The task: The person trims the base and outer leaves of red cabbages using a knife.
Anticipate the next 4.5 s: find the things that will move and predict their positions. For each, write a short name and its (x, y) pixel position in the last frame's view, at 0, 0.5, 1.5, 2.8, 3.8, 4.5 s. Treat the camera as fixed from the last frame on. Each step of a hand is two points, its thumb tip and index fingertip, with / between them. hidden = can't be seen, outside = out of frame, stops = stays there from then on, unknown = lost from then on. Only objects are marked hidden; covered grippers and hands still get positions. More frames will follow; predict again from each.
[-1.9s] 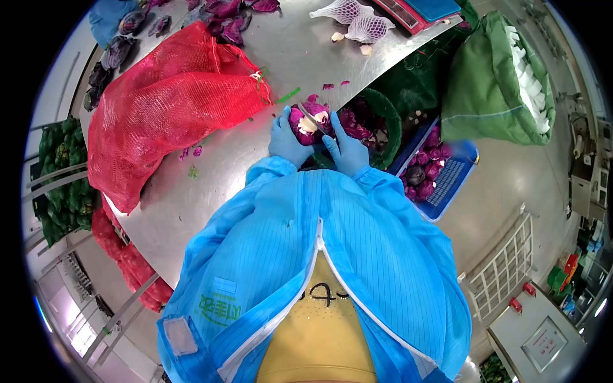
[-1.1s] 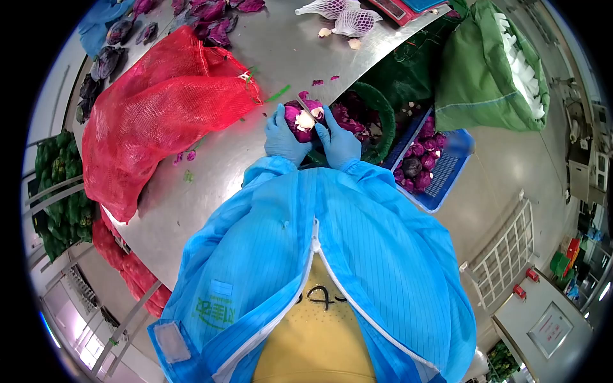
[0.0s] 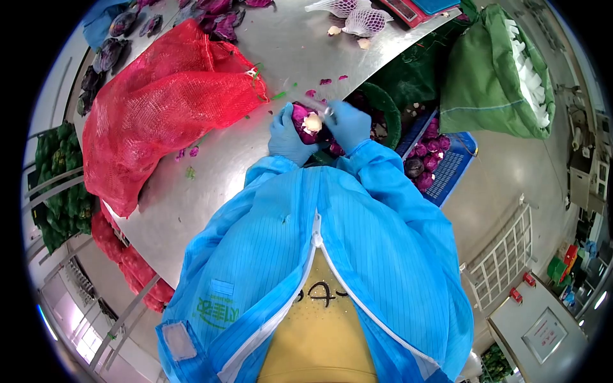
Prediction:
small knife: (314, 104) (315, 114) (317, 108) (363, 101) (319, 84) hidden
right hand: (325, 113)/(332, 105) (327, 129)/(334, 105) (328, 124)/(334, 106) (341, 109)/(343, 110) (324, 101)/(325, 102) (319, 108)/(321, 97)

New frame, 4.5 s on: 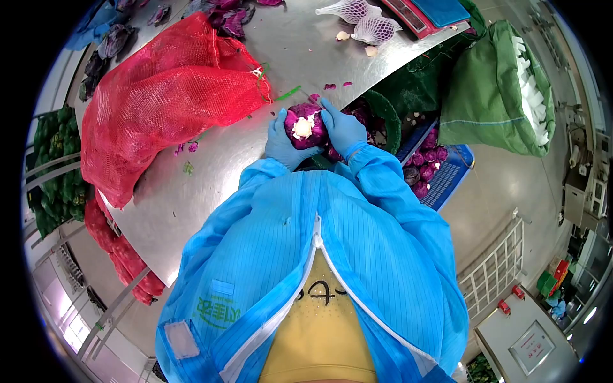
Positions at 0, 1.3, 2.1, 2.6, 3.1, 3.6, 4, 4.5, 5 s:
red cabbage: (306, 126) (298, 116) (292, 134) (306, 130) (301, 127) (298, 126) (289, 123) (294, 123) (297, 124)
small knife: hidden (356, 130) (350, 95) (346, 99) (329, 105) (350, 95) (309, 86) (312, 111) (326, 88)
left hand: (319, 151)/(280, 112) (310, 128)/(273, 107) (264, 119)/(290, 116) (275, 111)/(303, 115) (300, 136)/(293, 112) (296, 135)/(287, 103) (280, 132)/(273, 103) (308, 145)/(272, 105) (310, 146)/(277, 101)
right hand: (323, 113)/(325, 102) (337, 128)/(353, 115) (332, 107)/(336, 105) (334, 135)/(326, 111) (329, 134)/(327, 117) (351, 100)/(357, 94) (306, 115)/(305, 105) (309, 121)/(315, 116) (318, 116)/(317, 118)

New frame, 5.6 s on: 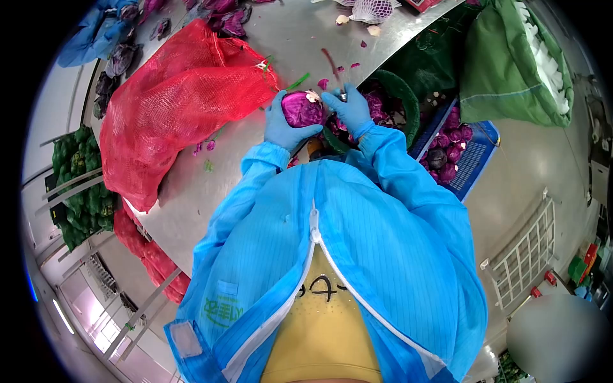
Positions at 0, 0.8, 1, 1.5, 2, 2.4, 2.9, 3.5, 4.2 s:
red cabbage: (302, 110) (298, 111) (295, 115) (303, 122) (305, 129) (309, 133) (311, 140) (311, 131) (308, 133)
small knife: (334, 71) (343, 76) (332, 80) (345, 86) (311, 117) (313, 128) (365, 105) (343, 114) (351, 105)
left hand: (320, 130)/(281, 92) (312, 129)/(276, 95) (305, 131)/(277, 97) (302, 142)/(292, 95) (306, 148)/(301, 103) (308, 155)/(303, 107) (309, 153)/(303, 119) (328, 157)/(294, 110) (323, 154)/(288, 108)
right hand: (325, 93)/(334, 96) (332, 100)/(338, 97) (327, 107)/(332, 97) (337, 107)/(347, 95) (334, 131)/(345, 127) (337, 140)/(348, 134) (377, 124)/(388, 122) (321, 142)/(337, 116) (342, 107)/(350, 103)

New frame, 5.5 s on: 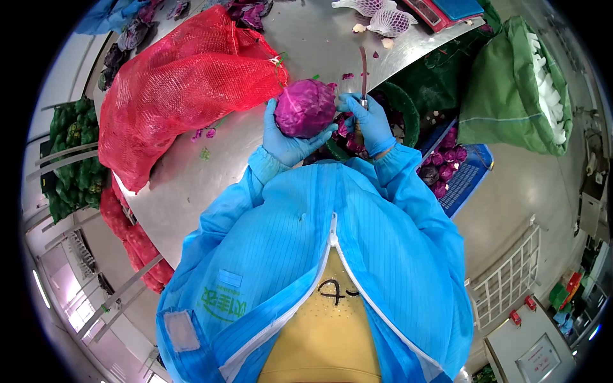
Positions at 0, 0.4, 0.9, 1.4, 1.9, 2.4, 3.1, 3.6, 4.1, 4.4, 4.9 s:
red cabbage: (306, 108) (314, 119) (316, 116) (317, 120) (309, 118) (309, 118) (312, 116) (312, 116) (316, 116) (316, 118) (313, 122)
small knife: (364, 75) (348, 84) (360, 85) (362, 90) (337, 99) (310, 116) (310, 108) (315, 104) (331, 91) (333, 100) (345, 86)
left hand: (275, 99)/(317, 103) (311, 142)/(294, 88) (312, 128)/(292, 90) (309, 131)/(294, 95) (323, 136)/(288, 101) (323, 136)/(287, 101) (324, 137)/(291, 98) (326, 137)/(290, 99) (329, 135)/(290, 99) (327, 138)/(292, 98) (326, 144)/(289, 104)
right hand: (349, 100)/(344, 98) (349, 104)/(325, 108) (351, 107)/(332, 98) (350, 109)/(337, 97) (332, 126)/(340, 109) (325, 130)/(328, 105) (323, 124)/(328, 101) (326, 119)/(331, 103) (337, 109)/(333, 107) (326, 109)/(334, 106) (340, 97)/(347, 100)

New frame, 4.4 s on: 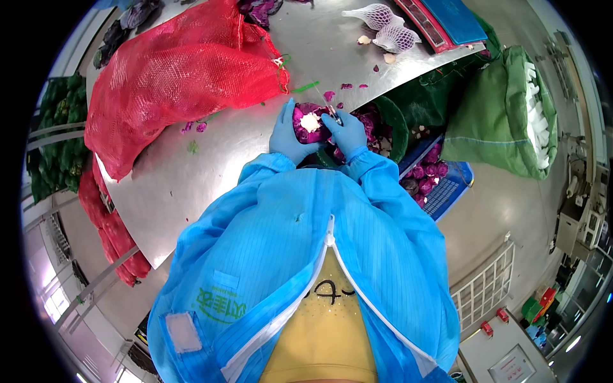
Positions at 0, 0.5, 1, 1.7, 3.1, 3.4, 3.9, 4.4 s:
red cabbage: (311, 124) (307, 127) (295, 138) (290, 139) (306, 123) (306, 123) (305, 121) (303, 119)
small knife: (329, 108) (343, 95) (366, 98) (317, 114) (364, 123) (348, 101) (360, 117) (310, 118)
left hand: (320, 145)/(290, 101) (317, 151)/(286, 106) (296, 149)/(279, 121) (299, 166)/(269, 121) (320, 144)/(282, 103) (321, 142)/(281, 103) (320, 142)/(278, 104) (317, 139)/(277, 101)
right hand: (323, 116)/(329, 114) (337, 106)/(342, 109) (357, 118)/(357, 124) (313, 137)/(312, 123) (352, 138)/(360, 124) (330, 119)/(334, 117) (344, 142)/(365, 123) (320, 131)/(327, 118)

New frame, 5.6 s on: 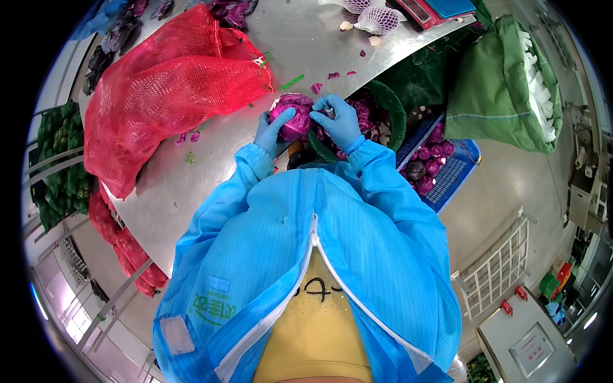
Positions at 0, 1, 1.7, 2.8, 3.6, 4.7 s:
red cabbage: (292, 117) (288, 122) (295, 128) (291, 137) (295, 133) (284, 133)
small knife: (326, 107) (322, 118) (336, 84) (309, 136) (340, 115) (336, 93)
left hand: (291, 110)/(281, 110) (257, 114)/(291, 110) (262, 116)/(306, 121) (297, 130)/(311, 131) (288, 139)/(286, 113) (296, 151)/(267, 112)
right hand: (310, 119)/(318, 110) (309, 124)/(317, 112) (334, 112)/(338, 107) (325, 145)/(322, 124) (330, 120)/(333, 109) (336, 115)/(344, 102)

